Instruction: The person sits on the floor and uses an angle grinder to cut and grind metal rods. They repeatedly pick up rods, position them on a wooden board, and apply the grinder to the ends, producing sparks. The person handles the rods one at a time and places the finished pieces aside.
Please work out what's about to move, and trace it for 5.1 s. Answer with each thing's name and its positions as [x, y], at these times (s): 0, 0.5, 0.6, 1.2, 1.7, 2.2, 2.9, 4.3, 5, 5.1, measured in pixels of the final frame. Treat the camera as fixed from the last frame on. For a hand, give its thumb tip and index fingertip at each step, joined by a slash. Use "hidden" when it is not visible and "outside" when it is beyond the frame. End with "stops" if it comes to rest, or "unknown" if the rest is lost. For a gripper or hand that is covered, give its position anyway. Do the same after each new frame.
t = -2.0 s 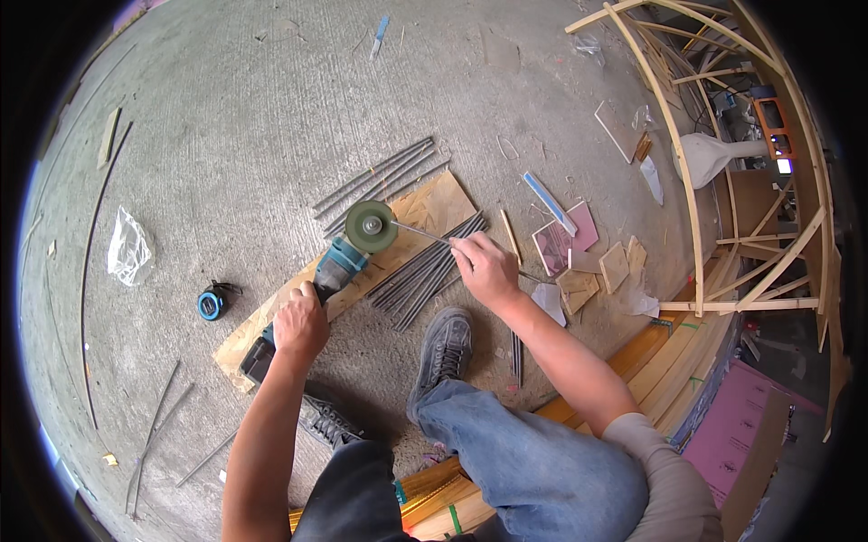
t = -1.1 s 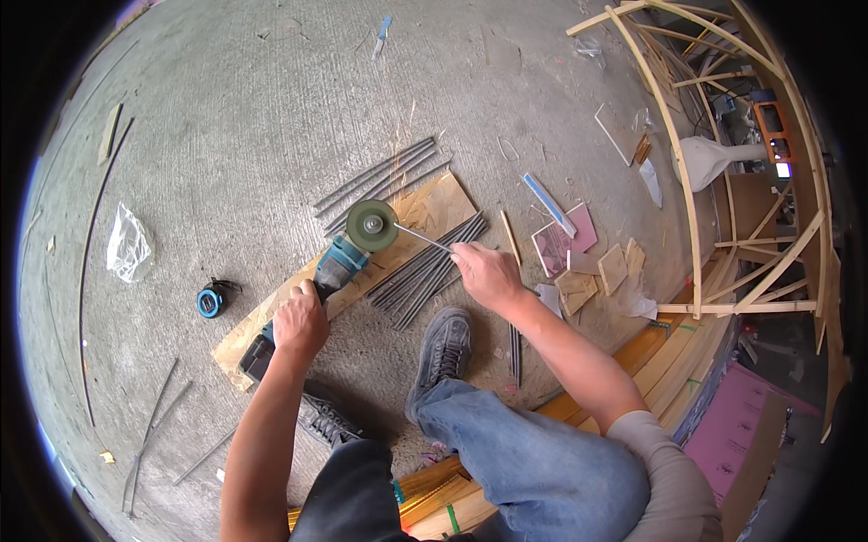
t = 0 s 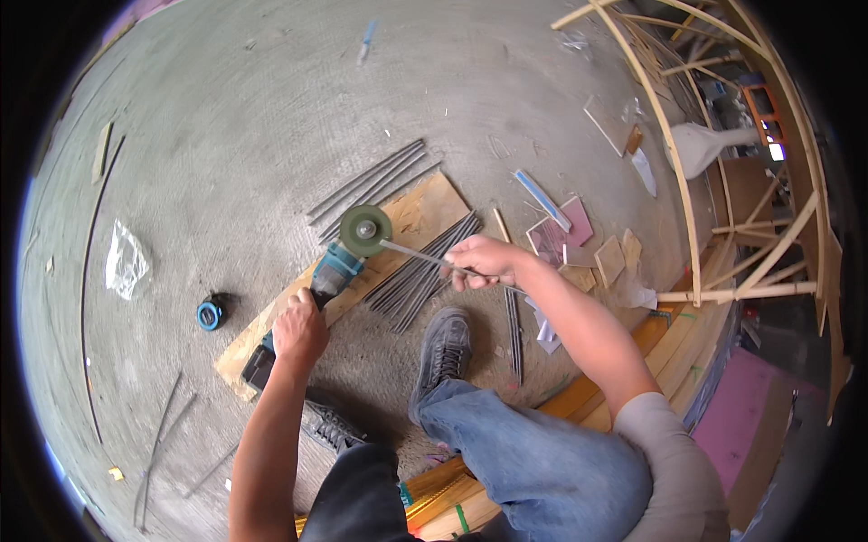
short gray metal rod: [458, 268] [550, 318] [563, 322] [565, 315] [565, 315] [565, 315] [565, 315] hidden hidden hidden
short gray metal rod: hidden hidden hidden [515, 326] [476, 267] [456, 257] [461, 250] [464, 264] stops
right hand: [447, 261]/[444, 277] [539, 326]/[540, 325] [554, 329]/[565, 325] [515, 329]/[519, 330] [468, 263]/[469, 259] [442, 257]/[447, 248] [449, 249]/[451, 246] [446, 258]/[452, 256] stops

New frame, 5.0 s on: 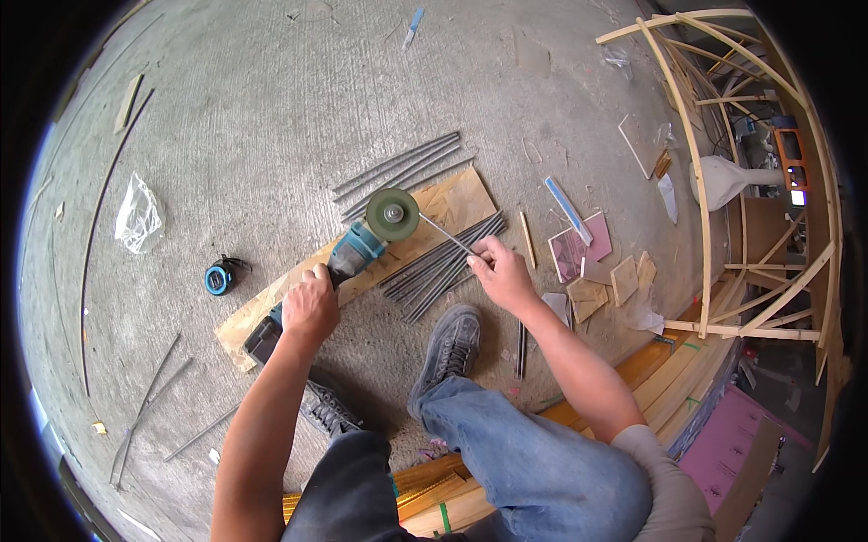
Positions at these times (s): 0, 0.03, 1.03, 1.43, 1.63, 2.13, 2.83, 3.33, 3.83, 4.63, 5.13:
short gray metal rod: [486, 263] [486, 263] [482, 261] [483, 263] [482, 265] [494, 284] [510, 270] [487, 258] [486, 251] [485, 258] [484, 258]
right hand: [471, 257]/[475, 253] [472, 257]/[476, 252] [470, 255]/[477, 254] [470, 256]/[475, 256] [470, 256]/[471, 258] [491, 256]/[482, 234] [497, 273]/[494, 275] [471, 253]/[476, 247] [473, 247]/[472, 239] [473, 254]/[470, 243] [471, 253]/[474, 250]

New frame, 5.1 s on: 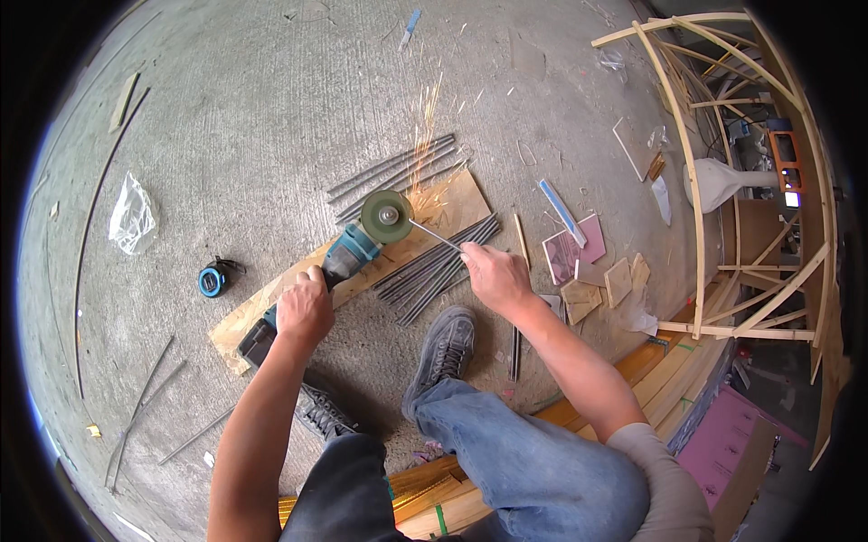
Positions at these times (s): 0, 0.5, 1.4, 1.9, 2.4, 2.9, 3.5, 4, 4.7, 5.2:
short gray metal rod: [479, 260] [477, 265] [473, 274] [482, 259] [479, 260] [547, 288] [566, 341] hidden hidden hidden
short gray metal rod: hidden hidden hidden hidden hidden hidden hidden [526, 321] [478, 250] [475, 249]
right hand: [466, 255]/[469, 253] [464, 255]/[463, 256] [463, 266]/[461, 265] [466, 252]/[467, 244] [462, 249]/[464, 245] [540, 285]/[540, 285] [520, 331]/[528, 329] [514, 316]/[521, 317] [462, 244]/[464, 236] [463, 247]/[462, 240]

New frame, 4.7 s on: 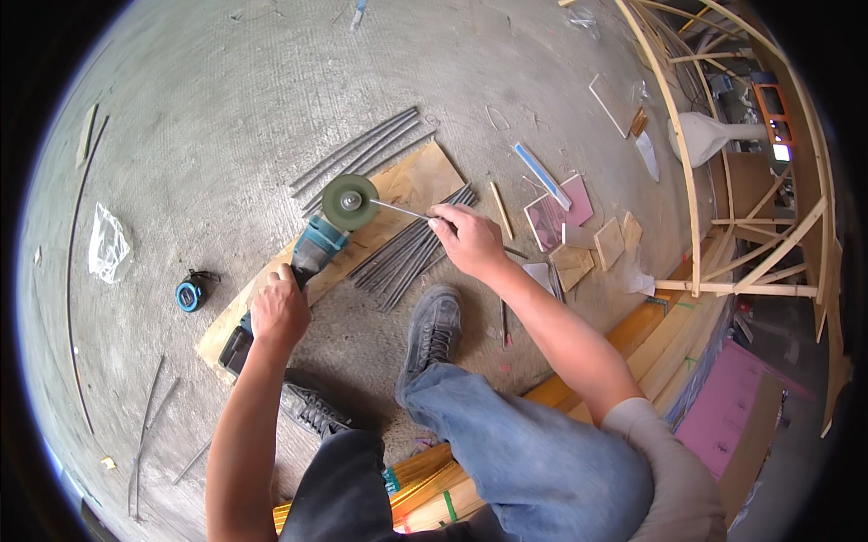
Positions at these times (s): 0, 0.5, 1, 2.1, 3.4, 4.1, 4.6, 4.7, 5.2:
short gray metal rod: [450, 225] [447, 224] [449, 235] [455, 232] [453, 239] [485, 231] [467, 222] [461, 227] [457, 226]
right hand: [433, 220]/[434, 211] [434, 223]/[431, 216] [436, 231]/[432, 223] [439, 229]/[440, 220] [436, 232]/[434, 232] [484, 229]/[474, 230] [460, 226]/[452, 220] [447, 225]/[444, 219] [434, 221]/[437, 209]

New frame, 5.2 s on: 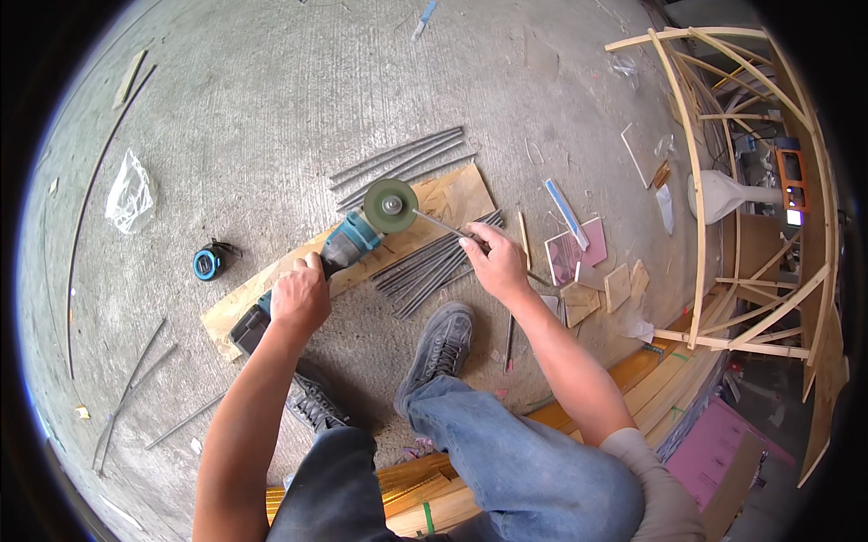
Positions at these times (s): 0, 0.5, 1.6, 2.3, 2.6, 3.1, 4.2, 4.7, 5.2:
short gray metal rod: [486, 248] [487, 244] [475, 259] [482, 247] [476, 254] [490, 291] hidden hidden hidden
short gray metal rod: [511, 327] [511, 327] [511, 327] [511, 327] [511, 327] [511, 327] [505, 287] [488, 248] [483, 244]
right hand: [465, 239]/[469, 228] [466, 236]/[467, 230] [460, 247]/[458, 243] [467, 240]/[465, 234] [460, 242]/[458, 236] [489, 284]/[482, 287] [490, 281]/[498, 273] [468, 240]/[471, 230] [465, 237]/[465, 232]

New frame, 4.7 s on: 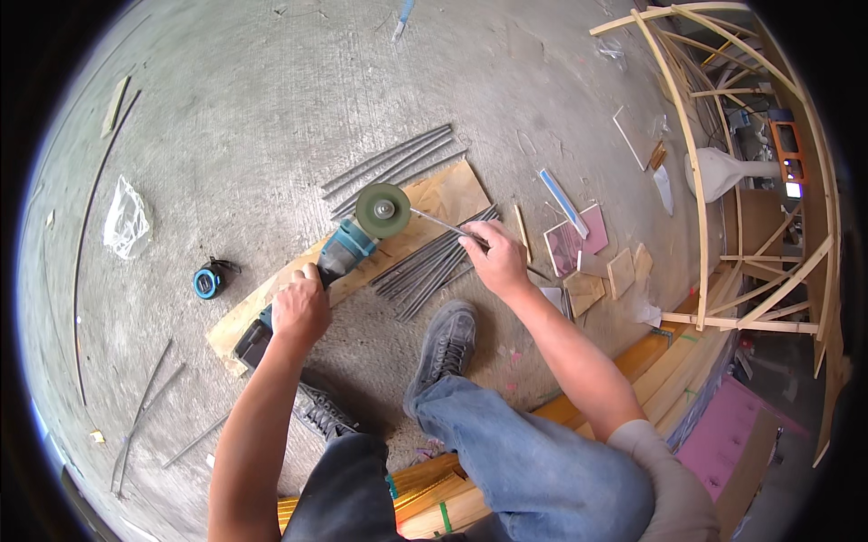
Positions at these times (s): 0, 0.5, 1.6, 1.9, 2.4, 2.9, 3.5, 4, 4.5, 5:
short gray metal rod: [486, 245] [480, 241] [481, 252] [481, 245] [476, 248] [476, 250] [515, 269] [512, 268] [513, 299] [503, 274]
right hand: [465, 238]/[467, 228] [462, 236]/[461, 230] [463, 245]/[464, 233] [464, 237]/[463, 228] [459, 243]/[455, 233] [457, 242]/[456, 234] [515, 237]/[502, 223] [509, 278]/[507, 261] [505, 310]/[513, 305] [489, 267]/[491, 264]

